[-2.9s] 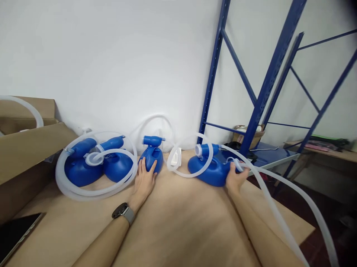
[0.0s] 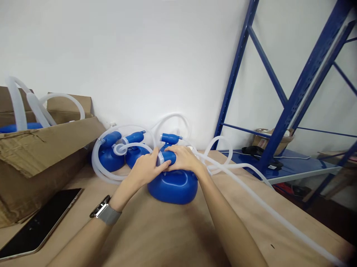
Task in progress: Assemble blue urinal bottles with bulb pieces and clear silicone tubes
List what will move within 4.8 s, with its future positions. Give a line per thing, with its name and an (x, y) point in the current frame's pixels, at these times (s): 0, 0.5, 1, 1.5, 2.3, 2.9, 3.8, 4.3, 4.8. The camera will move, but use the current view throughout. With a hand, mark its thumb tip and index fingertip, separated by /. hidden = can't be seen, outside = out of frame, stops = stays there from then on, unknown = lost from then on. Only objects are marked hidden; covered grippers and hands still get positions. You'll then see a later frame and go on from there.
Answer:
translucent cap with strap: (160, 158) (160, 159) (157, 161) (157, 162) (149, 182) (128, 196) (124, 191) stops
white silicone ring: hidden hidden hidden hidden (164, 161) (163, 161) (166, 160) (140, 181) (115, 202)
left hand: (169, 160)/(161, 155) (170, 163)/(162, 159) (160, 157)/(162, 155) (157, 151)/(161, 155) (152, 184)/(160, 180) (134, 191)/(140, 187) (166, 165)/(160, 170) (140, 185)/(136, 184) (131, 193)/(131, 186)
right hand: (164, 170)/(164, 153) (165, 170)/(163, 153) (162, 170)/(165, 154) (162, 169)/(163, 153) (166, 170)/(166, 152) (166, 170)/(165, 154) (166, 171)/(165, 154) (166, 170)/(165, 153) (166, 172)/(163, 145)

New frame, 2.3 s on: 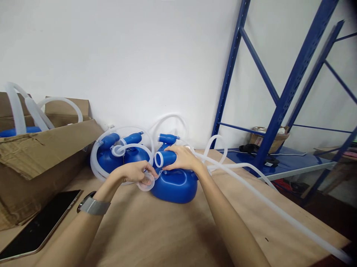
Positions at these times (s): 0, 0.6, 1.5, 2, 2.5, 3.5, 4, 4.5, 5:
long clear silicone tube: (263, 199) (263, 199) (263, 199) (263, 199) (263, 199) (267, 215) (269, 218) (271, 221) (272, 218)
translucent cap with strap: (146, 182) (125, 195) (122, 191) stops
white silicone ring: (158, 159) (157, 160) (159, 158) (136, 180) (113, 201) hidden hidden (120, 203) (120, 203)
left hand: (149, 183)/(157, 179) (131, 191)/(138, 186) (162, 164)/(156, 169) (137, 184)/(133, 184) (129, 193)/(129, 186) (172, 168)/(166, 156) (172, 168)/(166, 157) (172, 168)/(166, 159) (168, 166)/(164, 159)
right hand: (163, 169)/(162, 152) (162, 170)/(161, 153) (162, 170)/(161, 154) (163, 170)/(162, 153) (163, 171)/(160, 145) (182, 158)/(180, 156) (183, 158)/(182, 157) stops

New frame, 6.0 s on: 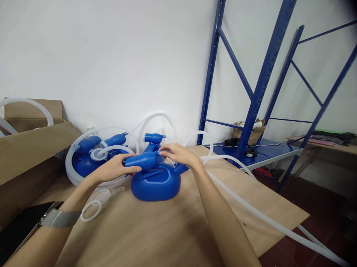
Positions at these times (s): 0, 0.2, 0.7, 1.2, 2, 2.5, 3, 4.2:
blue bulb piece with clip: (142, 162) (142, 162) (141, 163) (140, 164) (131, 161) (132, 160) (130, 160) (124, 149)
long clear silicone tube: (243, 202) (242, 202) (242, 202) (242, 201) (244, 178) (245, 178) (250, 176) (239, 211)
left hand: (142, 168)/(144, 161) (141, 169)/(145, 159) (141, 169)/(144, 160) (140, 169)/(141, 165) (126, 158)/(122, 169) (130, 154)/(127, 164) (128, 153)/(122, 168) (124, 138)/(118, 136)
right hand: (159, 153)/(157, 154) (160, 153)/(157, 154) (160, 156)/(156, 154) (160, 159)/(155, 155) (156, 153)/(151, 148) (156, 155)/(156, 152) (156, 154)/(156, 155) (147, 153)/(141, 137)

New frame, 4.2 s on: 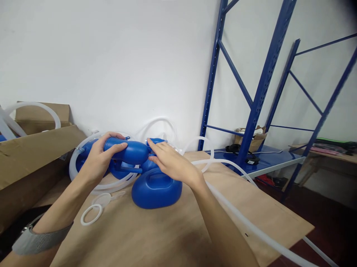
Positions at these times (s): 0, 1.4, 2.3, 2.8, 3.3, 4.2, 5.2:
blue urinal bottle: (157, 190) (157, 190) (157, 190) (157, 190) (157, 190) (164, 191) (165, 194)
blue bulb piece with clip: (128, 153) (120, 157) (106, 147) (131, 167) (127, 180) (121, 198) (121, 198)
long clear silicone tube: (240, 217) (240, 200) (247, 193) (249, 209) (249, 202) (246, 204) (246, 202)
left hand: (129, 142)/(123, 140) (118, 138)/(115, 141) (98, 127)/(96, 135) (134, 147)/(129, 151) unknown
right hand: (149, 157)/(145, 142) (132, 169)/(150, 159) (169, 138)/(180, 144) (202, 148)/(203, 155) (186, 143)/(186, 146) (173, 160)/(173, 160) (174, 153)/(169, 150)

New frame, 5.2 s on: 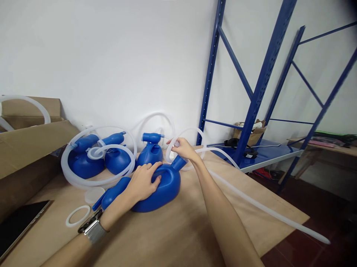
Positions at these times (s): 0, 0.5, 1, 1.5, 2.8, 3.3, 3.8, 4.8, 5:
blue urinal bottle: (157, 188) (156, 190) (150, 193) (109, 163) (56, 143) (44, 145) (32, 145) (77, 140) (85, 144)
long clear silicone tube: (243, 195) (238, 201) (235, 194) (233, 200) (229, 132) hidden hidden (116, 130) (156, 142)
white silicone ring: hidden hidden (181, 160) (150, 114) (99, 88) (100, 88) (109, 92) (109, 105) (118, 109)
left hand: (160, 174)/(162, 164) (166, 169)/(167, 167) (161, 173)/(162, 168) (119, 137)/(123, 134) (80, 119)/(84, 117) (82, 118)/(85, 117) (93, 120)/(99, 120) (97, 125)/(97, 126) (105, 129)/(104, 129)
right hand: (171, 148)/(165, 144) (174, 140)/(171, 137) (185, 138)/(188, 138) (183, 123)/(186, 130) (245, 90)/(254, 104) unknown

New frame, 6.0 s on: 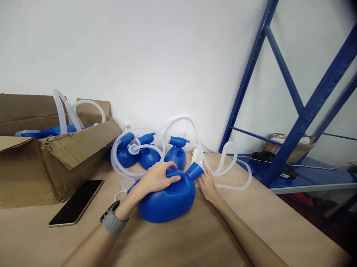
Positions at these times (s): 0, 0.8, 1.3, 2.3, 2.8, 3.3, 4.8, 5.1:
blue urinal bottle: (167, 196) (197, 220) (202, 193) (195, 190) (196, 187) stops
blue bulb piece with clip: (132, 189) (132, 189) (132, 189) (132, 189) (132, 189) (152, 190) (165, 203) (165, 206)
white silicone ring: (200, 166) (184, 165) (180, 177) (165, 172) (140, 182) (142, 185) (149, 196) (147, 200)
left hand: (181, 177)/(179, 170) (190, 166)/(187, 164) (188, 179)/(176, 185) (170, 176)/(157, 180) (146, 187)/(138, 195) (148, 194)/(147, 188) (150, 200)/(150, 185) (152, 204)/(156, 190)
right hand: (198, 175)/(193, 172) (191, 177)/(186, 171) (182, 194)/(179, 177) (168, 188)/(172, 177) (169, 184)/(172, 167) (161, 206)/(162, 187) (170, 211)/(165, 192) (170, 213)/(164, 195)

